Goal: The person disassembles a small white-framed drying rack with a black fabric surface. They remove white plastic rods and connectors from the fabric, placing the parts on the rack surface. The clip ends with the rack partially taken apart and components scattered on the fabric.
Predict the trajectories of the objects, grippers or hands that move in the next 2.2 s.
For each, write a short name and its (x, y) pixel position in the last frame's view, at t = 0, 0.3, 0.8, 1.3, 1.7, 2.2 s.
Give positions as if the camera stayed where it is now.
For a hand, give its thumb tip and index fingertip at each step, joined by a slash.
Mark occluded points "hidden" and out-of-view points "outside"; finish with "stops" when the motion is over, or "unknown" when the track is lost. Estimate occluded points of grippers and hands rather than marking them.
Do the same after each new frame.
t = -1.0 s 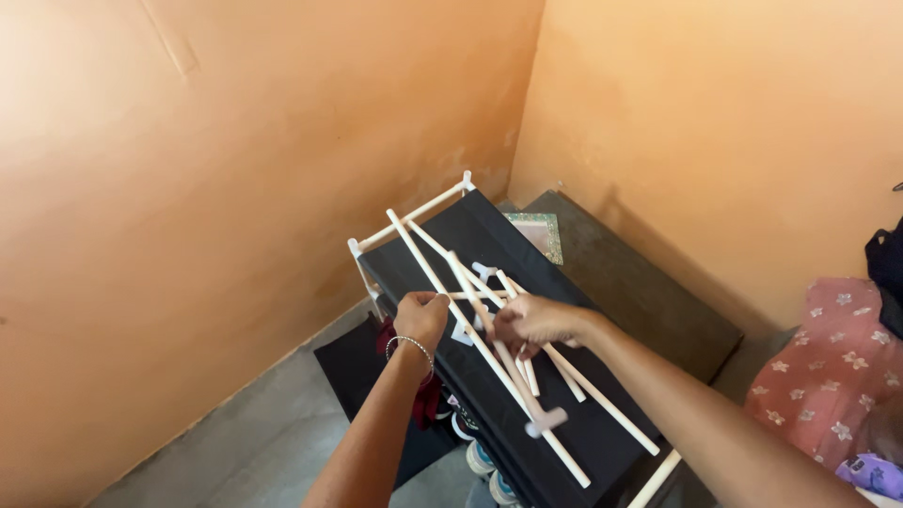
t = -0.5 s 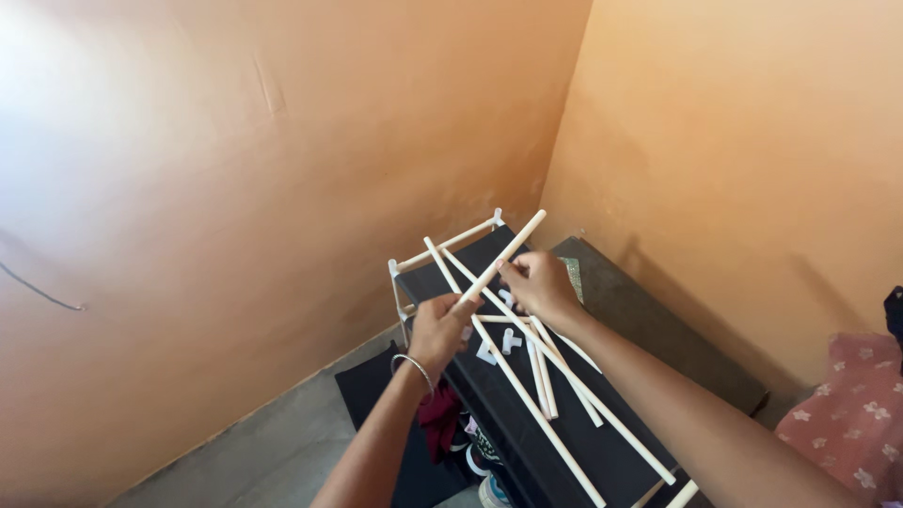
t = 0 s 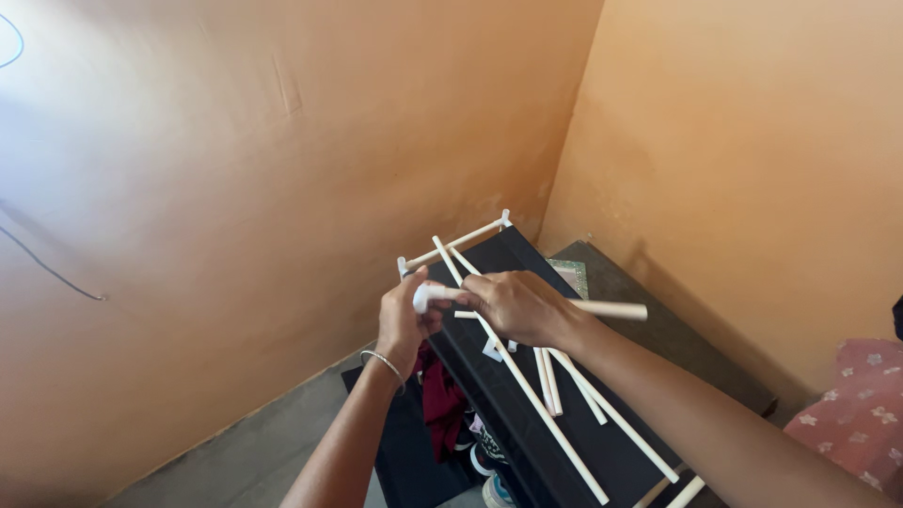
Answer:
white plastic rod: (536, 303) (519, 323) (583, 310) (565, 336) (563, 355) (563, 362)
white plastic T-connector: (426, 295) (419, 271) (362, 278) (390, 299) (496, 341) hidden
left hand: (421, 268)/(441, 288) (436, 251)/(437, 275) (371, 274)/(359, 291) (411, 293)/(412, 306) (495, 324)/(499, 330) (513, 357)/(512, 368)
right hand: (460, 298)/(476, 299) (455, 294)/(460, 322) (492, 295)/(494, 298) (532, 290)/(528, 292) (539, 317)/(544, 323) (545, 353)/(549, 340)

